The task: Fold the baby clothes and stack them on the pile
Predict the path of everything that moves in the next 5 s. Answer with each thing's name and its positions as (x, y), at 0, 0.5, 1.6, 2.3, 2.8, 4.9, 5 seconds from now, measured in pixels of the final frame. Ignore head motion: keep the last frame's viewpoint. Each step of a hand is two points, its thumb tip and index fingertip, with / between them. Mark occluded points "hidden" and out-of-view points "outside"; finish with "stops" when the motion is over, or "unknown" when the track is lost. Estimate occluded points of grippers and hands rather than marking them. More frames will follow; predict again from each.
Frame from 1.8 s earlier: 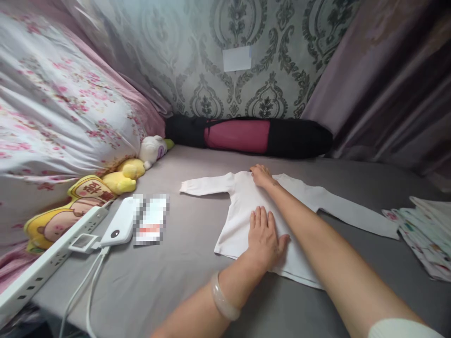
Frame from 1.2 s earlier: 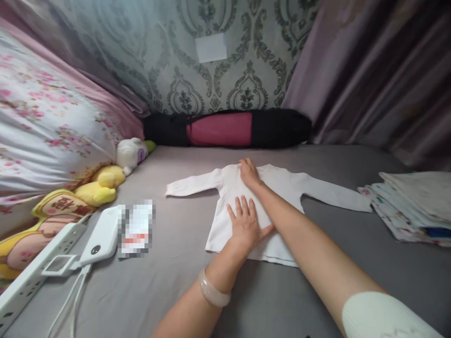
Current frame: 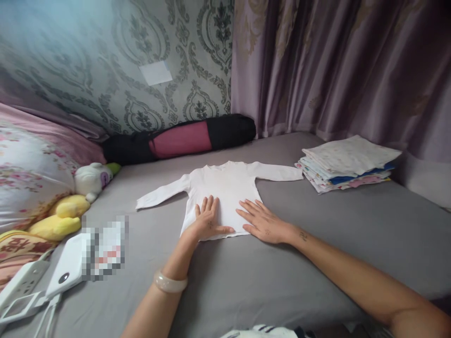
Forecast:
white long-sleeved baby shirt: (224, 195) (224, 195) (224, 195) (225, 195) (225, 195) (232, 188) (229, 193)
left hand: (234, 231)/(218, 199) (231, 203)/(227, 200) (239, 205)/(234, 191) (241, 204)/(236, 195) (241, 204)/(235, 196) unknown
right hand: (244, 227)/(236, 211) (255, 230)/(242, 223) (294, 173)/(286, 170) (290, 169)/(288, 170) (278, 164)/(279, 163) (258, 139)/(255, 145) (248, 146)/(246, 150)

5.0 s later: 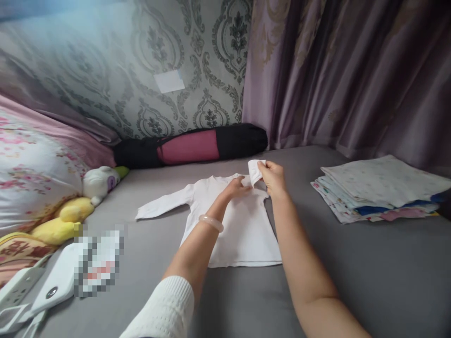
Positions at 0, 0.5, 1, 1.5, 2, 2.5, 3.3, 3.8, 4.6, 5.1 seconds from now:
white long-sleeved baby shirt: (232, 216) (224, 217) (223, 217) (225, 216) (221, 217) (221, 217) (221, 217) (221, 217) (228, 215) (230, 215)
left hand: (252, 188)/(245, 178) (215, 185)/(216, 186) (214, 191)/(215, 181) (212, 191)/(213, 184) (211, 195)/(213, 186) (215, 196)/(218, 187) (218, 195)/(218, 189) stops
right hand: (257, 162)/(255, 165) (229, 179)/(227, 179) (226, 182)/(225, 185) (241, 183)/(241, 177) (218, 197)/(218, 189) (220, 197)/(219, 189) (237, 189)/(245, 180) (245, 183)/(247, 181) (251, 175)/(252, 172) (249, 176)/(246, 176)

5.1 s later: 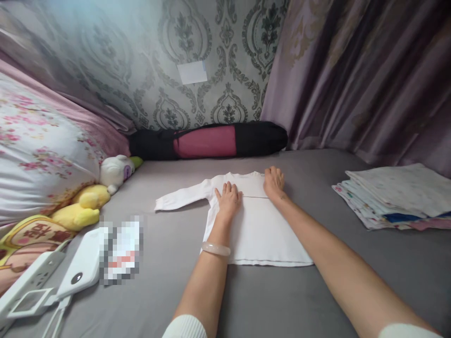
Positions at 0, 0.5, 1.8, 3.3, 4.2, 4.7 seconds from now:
left hand: (240, 192)/(235, 186) (240, 192)/(234, 185) (165, 199)/(159, 197) (237, 173)/(240, 174) (215, 190)/(218, 179) (220, 189)/(223, 180)
right hand: (270, 175)/(265, 174) (246, 183)/(251, 175) (212, 190)/(213, 182) (257, 173)/(245, 180) (260, 180)/(257, 180) (265, 184)/(266, 182)

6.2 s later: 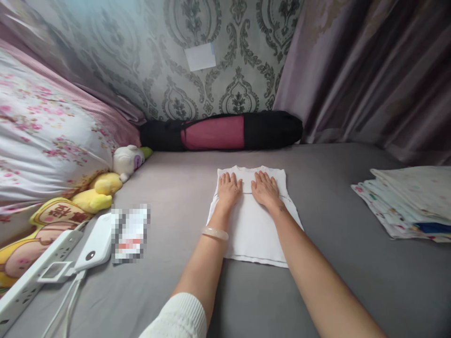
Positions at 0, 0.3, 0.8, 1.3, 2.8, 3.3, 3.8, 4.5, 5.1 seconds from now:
left hand: (240, 180)/(233, 174) (240, 181)/(233, 174) (245, 183)/(238, 175) (241, 182)/(233, 174) (214, 185)/(216, 186) (221, 202)/(218, 200) (217, 197)/(217, 196) (215, 213)/(207, 203) (209, 258)/(211, 232)
right hand: (254, 182)/(256, 173) (261, 180)/(266, 173) (248, 184)/(248, 177) (255, 182)/(256, 175) (280, 186)/(283, 178) (288, 204)/(287, 199) (292, 201)/(290, 196) (299, 221)/(298, 212) (315, 263)/(297, 241)

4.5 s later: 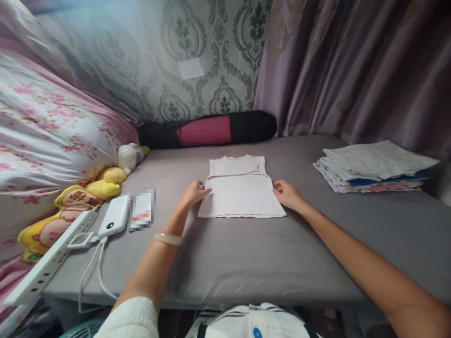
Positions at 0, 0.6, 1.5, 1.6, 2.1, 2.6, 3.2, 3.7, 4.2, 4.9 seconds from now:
white long-sleeved baby shirt: (240, 186) (240, 187) (239, 184) (240, 184) (241, 179) (241, 175) stops
left hand: (210, 190)/(203, 184) (207, 216)/(208, 201) (203, 191)/(203, 197) (204, 184)/(203, 191) (208, 171)/(210, 176) (211, 165)/(212, 169) (212, 165)/(212, 168) (209, 177)/(208, 180) (208, 179)/(208, 178) (236, 169)/(234, 162)
right hand: (274, 190)/(274, 185) (283, 211)/(271, 201) (284, 193)/(280, 195) (280, 185)/(278, 187) (271, 171)/(272, 173) (266, 164)/(269, 165) (266, 164)/(270, 166) (270, 173)/(273, 176) (274, 177)/(273, 176) (240, 170)/(237, 164)

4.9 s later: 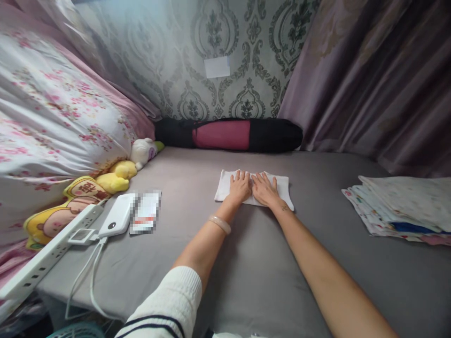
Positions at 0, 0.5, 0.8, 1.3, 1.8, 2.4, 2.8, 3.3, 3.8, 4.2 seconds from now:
left hand: (250, 183)/(249, 174) (252, 184)/(250, 177) (251, 184)/(248, 177) (241, 182)/(233, 176) (235, 180)/(229, 174) (233, 181)/(228, 175) (237, 181)/(231, 175) (239, 179)/(232, 174) (243, 183)/(237, 176) (250, 187)/(245, 179)
right hand: (255, 185)/(251, 177) (254, 187)/(252, 178) (256, 186)/(255, 178) (267, 186)/(272, 179) (272, 184)/(280, 179) (272, 186)/(276, 180) (265, 186)/(270, 179) (264, 184)/(268, 177) (262, 186)/(265, 180) (256, 186)/(258, 179)

